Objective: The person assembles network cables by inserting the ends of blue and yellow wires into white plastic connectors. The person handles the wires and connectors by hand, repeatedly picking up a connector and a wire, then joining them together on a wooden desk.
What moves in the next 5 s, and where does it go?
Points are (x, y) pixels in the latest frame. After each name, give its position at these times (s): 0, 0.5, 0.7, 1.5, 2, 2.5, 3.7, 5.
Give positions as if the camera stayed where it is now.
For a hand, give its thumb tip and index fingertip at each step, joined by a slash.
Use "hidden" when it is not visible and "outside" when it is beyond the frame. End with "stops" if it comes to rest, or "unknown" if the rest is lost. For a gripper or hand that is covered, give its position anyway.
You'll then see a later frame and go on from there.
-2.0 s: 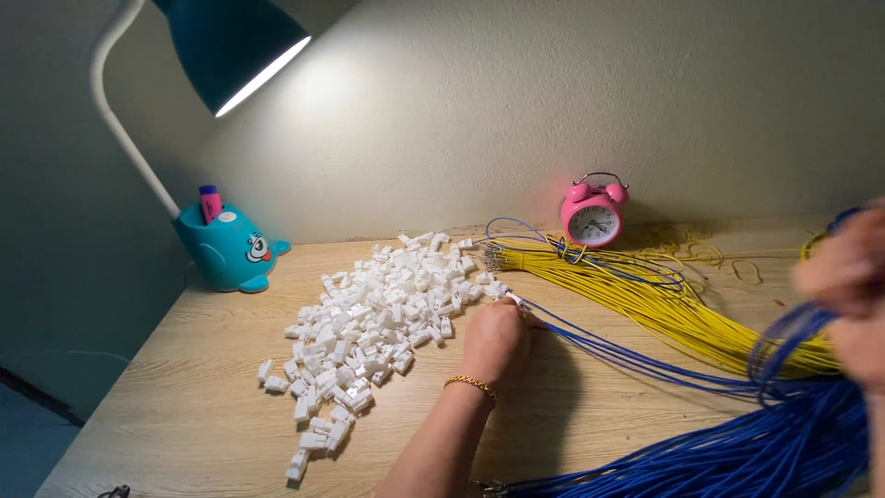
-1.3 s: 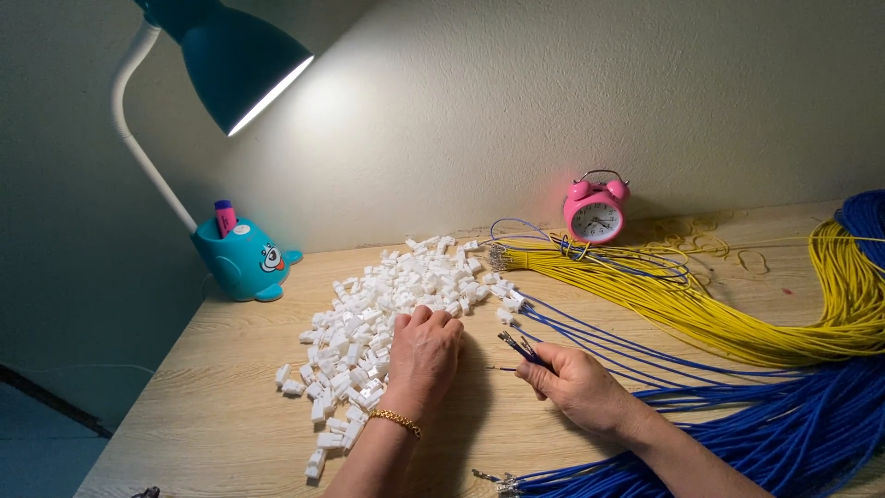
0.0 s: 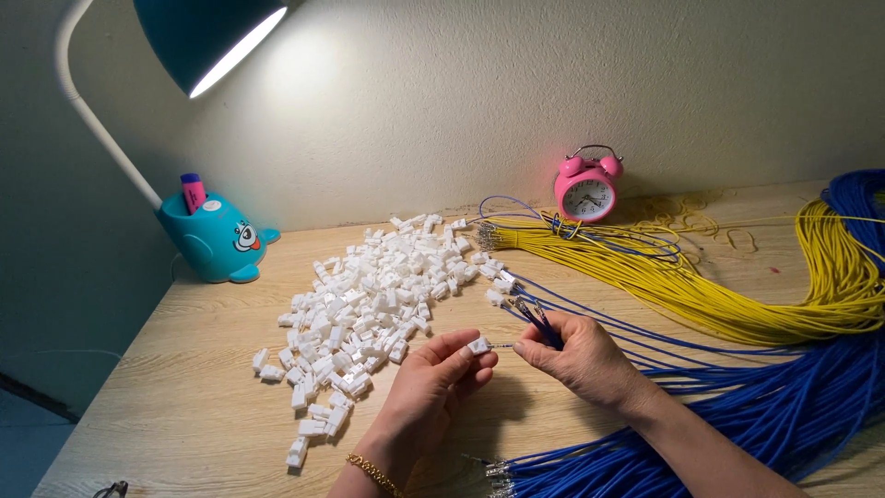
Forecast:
small bunch of blue wires: (546, 331) (537, 338) (538, 338) (542, 313) (519, 340) (533, 338) (545, 330) (545, 332)
white plastic connector: (478, 346) (487, 353) (490, 353) (483, 331) (483, 333) (493, 336) stops
left hand: (472, 349)/(476, 337) (483, 354)/(486, 339) (485, 355)/(488, 342) (412, 333)/(427, 303) (440, 341)/(438, 348) (482, 341)/(490, 338) (482, 350)/(485, 332) (483, 351)/(485, 337)
right hand: (516, 348)/(524, 348) (511, 357)/(515, 361) (511, 357)/(515, 361) (527, 328)/(520, 328) (512, 351)/(522, 367) (513, 349)/(504, 352) (521, 345)/(533, 354) (520, 348)/(536, 356)

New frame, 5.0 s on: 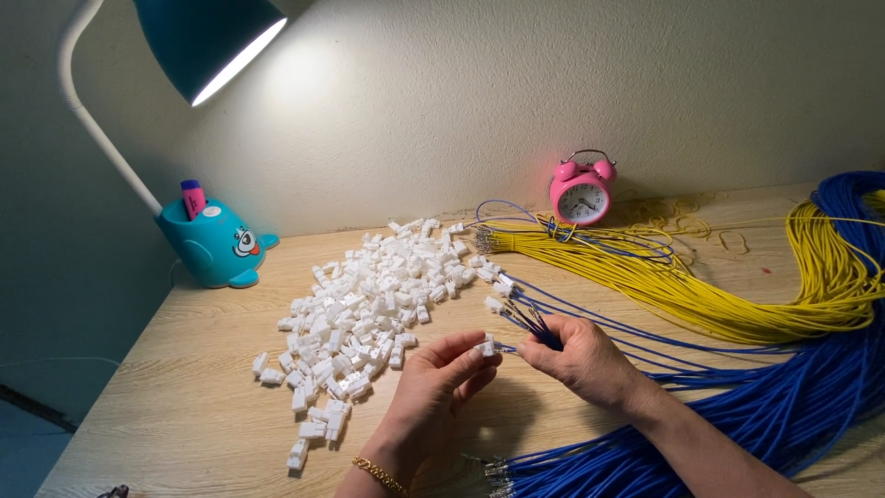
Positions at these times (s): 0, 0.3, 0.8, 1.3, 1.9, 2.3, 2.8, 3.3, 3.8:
small bunch of blue wires: (543, 333) (543, 334) (542, 341) (541, 341) (540, 340) (532, 346) (516, 349) (527, 322) (529, 332)
left hand: (482, 352)/(484, 339) (486, 353)/(488, 342) (489, 357)/(492, 346) (486, 351)/(488, 341) (490, 354)/(493, 344) (492, 356)/(493, 345) (463, 345)/(466, 320) (366, 460)/(298, 389) (461, 389)/(405, 335)
right hand: (519, 349)/(535, 357) (518, 353)/(533, 359) (514, 355)/(531, 365) (514, 355)/(526, 367) (515, 356)/(527, 367) (509, 355)/(522, 370) (506, 363)/(507, 371) (522, 339)/(531, 346) (518, 345)/(518, 342)

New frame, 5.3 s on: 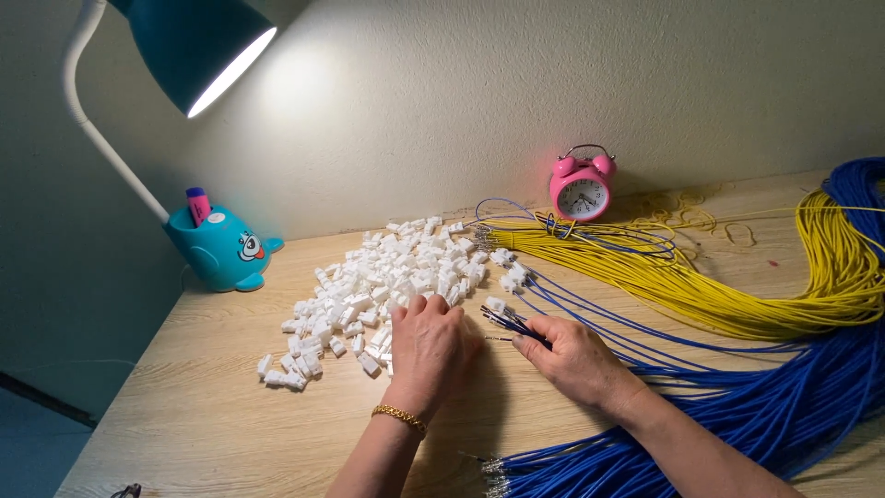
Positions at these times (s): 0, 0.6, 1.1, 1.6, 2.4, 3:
small bunch of blue wires: (528, 331) (532, 323) (540, 338) (538, 343) (530, 354) (523, 332)
white plastic connector: hidden (480, 354) (487, 359) (489, 361) (497, 366) (484, 334)
left hand: (473, 338)/(457, 323) (489, 365)/(481, 332) (494, 373)/(493, 349) (496, 372)/(499, 349) (506, 369)/(508, 358) (443, 348)/(444, 318)
right hand: (519, 336)/(519, 348) (522, 339)/(531, 355) (524, 351)/(538, 364) (527, 359)/(536, 367) (515, 365)/(527, 375) (511, 342)/(514, 351)

